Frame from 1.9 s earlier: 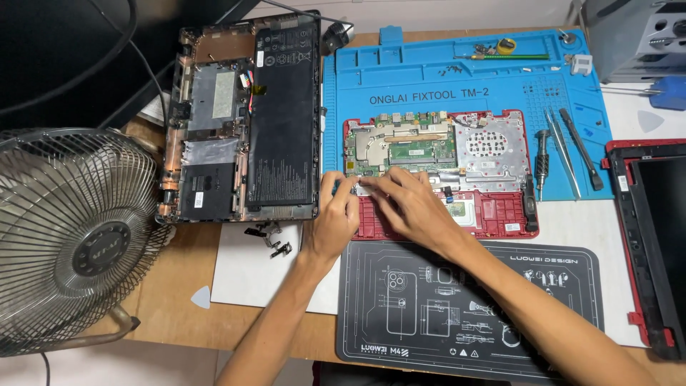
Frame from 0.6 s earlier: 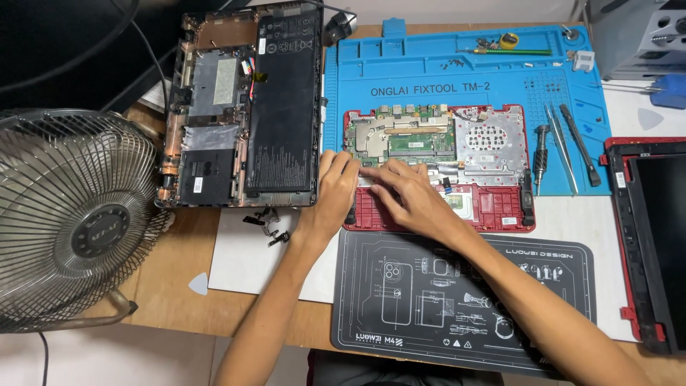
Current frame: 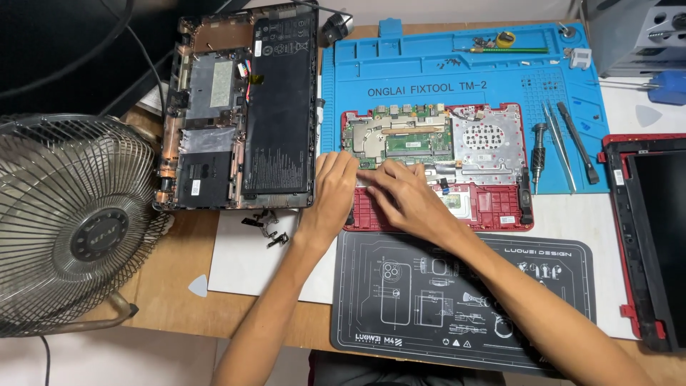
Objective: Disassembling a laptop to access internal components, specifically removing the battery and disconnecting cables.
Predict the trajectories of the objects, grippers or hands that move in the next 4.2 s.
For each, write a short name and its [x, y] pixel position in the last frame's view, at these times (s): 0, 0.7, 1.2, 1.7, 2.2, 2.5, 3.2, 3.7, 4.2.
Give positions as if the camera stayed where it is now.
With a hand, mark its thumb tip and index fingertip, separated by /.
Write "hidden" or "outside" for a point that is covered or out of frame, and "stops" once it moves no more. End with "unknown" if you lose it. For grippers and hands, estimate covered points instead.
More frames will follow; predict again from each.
flat black laptop battery: [280, 105] [280, 105] [280, 105] [280, 105] [286, 103] [286, 105] [284, 80] [365, 158] [408, 169]
left hand: [350, 169]/[358, 171] [351, 168]/[357, 167] [352, 173]/[358, 169] [316, 220]/[300, 209] [297, 207]/[290, 201] [300, 211]/[296, 208] [294, 212]/[291, 209] [295, 221]/[287, 205] [426, 236]/[371, 165]
right hand: [372, 191]/[359, 176] [370, 196]/[363, 187] [373, 194]/[366, 188] [292, 63]/[290, 44] [261, 22]/[276, 13] [260, 15]/[262, 6] outside [359, 77]/[353, 53] [444, 80]/[446, 44]

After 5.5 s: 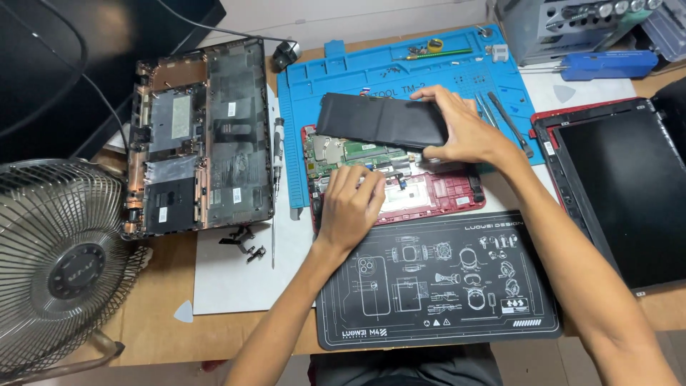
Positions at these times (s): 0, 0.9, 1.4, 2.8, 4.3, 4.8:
silver metal tweezers: [486, 113] [486, 113] [505, 101] [433, 171] stops
left hand: [384, 181]/[381, 181] [397, 200]/[393, 189] [398, 201]/[396, 190] [390, 200]/[392, 194] [385, 201]/[395, 186] [386, 202]/[396, 190]
right hand: [426, 155]/[415, 98] [506, 118]/[511, 113] [522, 116]/[514, 102] [439, 172]/[442, 168] stops

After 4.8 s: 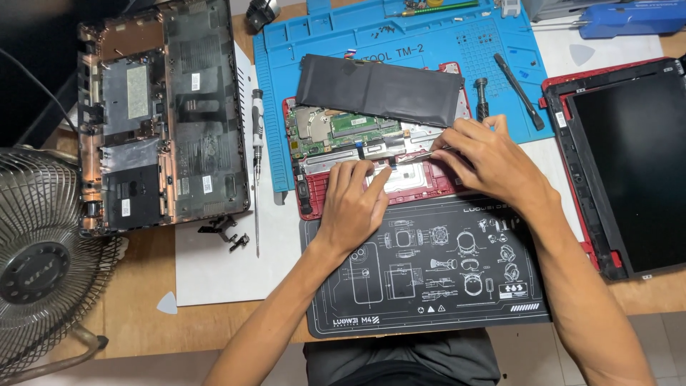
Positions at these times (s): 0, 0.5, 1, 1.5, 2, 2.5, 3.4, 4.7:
silver metal tweezers: [429, 155] [430, 156] [431, 157] [432, 157] [432, 153] [512, 80] [481, 98] [481, 98]
left hand: [377, 185]/[388, 172] [379, 189]/[390, 179] [377, 187]/[387, 179] [376, 186]/[387, 177] [382, 189]/[391, 173] [381, 188]/[390, 172] [333, 158]/[341, 145] [298, 141]/[281, 113]
right hand: [436, 155]/[442, 149] [436, 154]/[441, 150] [435, 154]/[442, 151] [435, 155]/[445, 154] [432, 153]/[448, 152] [514, 100]/[514, 78] [428, 141]/[456, 81] [449, 118]/[458, 91]

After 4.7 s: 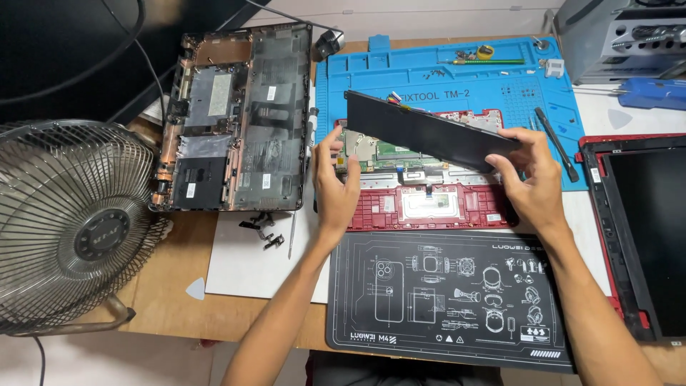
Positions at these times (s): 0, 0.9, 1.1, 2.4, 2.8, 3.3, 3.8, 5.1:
flat black laptop battery: [431, 134] [429, 182] [428, 189] [419, 201] stops
black precision screwdriver with silver cap: [526, 151] [526, 151] [526, 151] [526, 151] [526, 151] [514, 146] [533, 137] [377, 94]
left hand: [350, 157]/[340, 129] [341, 150]/[359, 154] [344, 151]/[359, 156] [352, 155]/[363, 154] [372, 175]/[386, 169] [369, 173]/[382, 166] [363, 171]/[376, 163] [353, 164]/[363, 162]
right hand: [491, 157]/[503, 134] [503, 164]/[496, 144] [500, 170]/[493, 153] [577, 147]/[553, 126] [535, 144]/[545, 135] [510, 160]/[521, 138] [522, 147]/[535, 137] [381, 99]/[382, 89]

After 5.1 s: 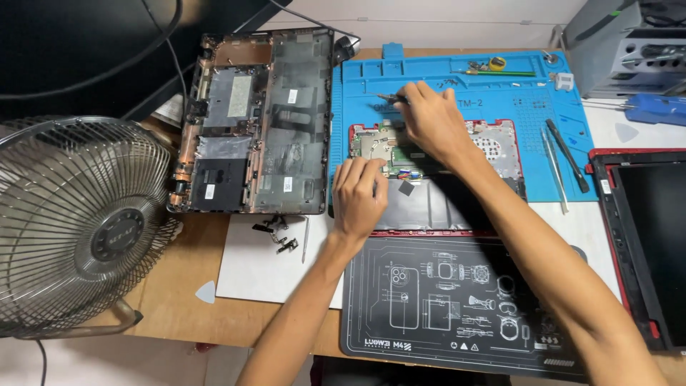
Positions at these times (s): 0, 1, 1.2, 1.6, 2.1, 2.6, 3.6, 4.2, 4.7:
black precision screwdriver with silver cap: [401, 100] [436, 178] [444, 189] [444, 191] [445, 194] stops
left hand: [374, 169]/[384, 167] [411, 178]/[414, 172] [420, 189]/[424, 183] [417, 190]/[425, 189] [422, 187]/[423, 184] [420, 187]/[420, 186] [420, 190]/[423, 187] [420, 187]/[422, 182] [414, 186]/[417, 184]
right hand: [400, 105]/[402, 95] [443, 179]/[434, 175] [449, 191]/[439, 184] [438, 198]/[436, 183] stops

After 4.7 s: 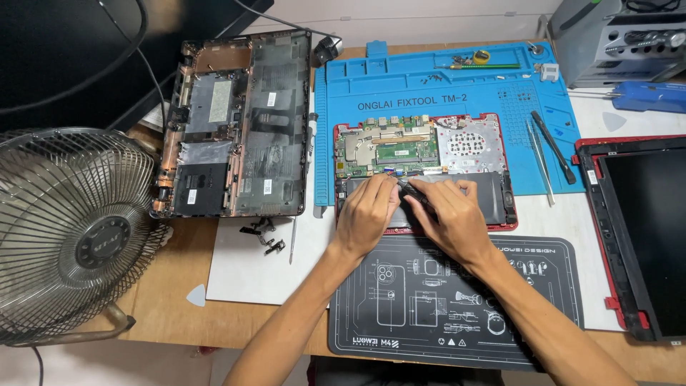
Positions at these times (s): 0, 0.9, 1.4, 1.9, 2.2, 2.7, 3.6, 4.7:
black precision screwdriver with silver cap: [420, 195] [422, 193] [444, 179] [443, 178] [432, 175] [438, 174] [431, 178] [433, 191]
left hand: [392, 186]/[396, 183] [388, 188]/[395, 186] [379, 190]/[385, 192] [378, 177]/[388, 171] [373, 174]/[383, 167] [367, 169]/[376, 161] [391, 181]/[392, 179] [386, 181]/[388, 179]
right hand: [412, 198]/[410, 184] [416, 197]/[414, 183] [435, 184]/[438, 167] [432, 183]/[434, 166] [435, 180]/[432, 167] [428, 180]/[419, 172] [432, 183]/[423, 172] [425, 196]/[427, 182]

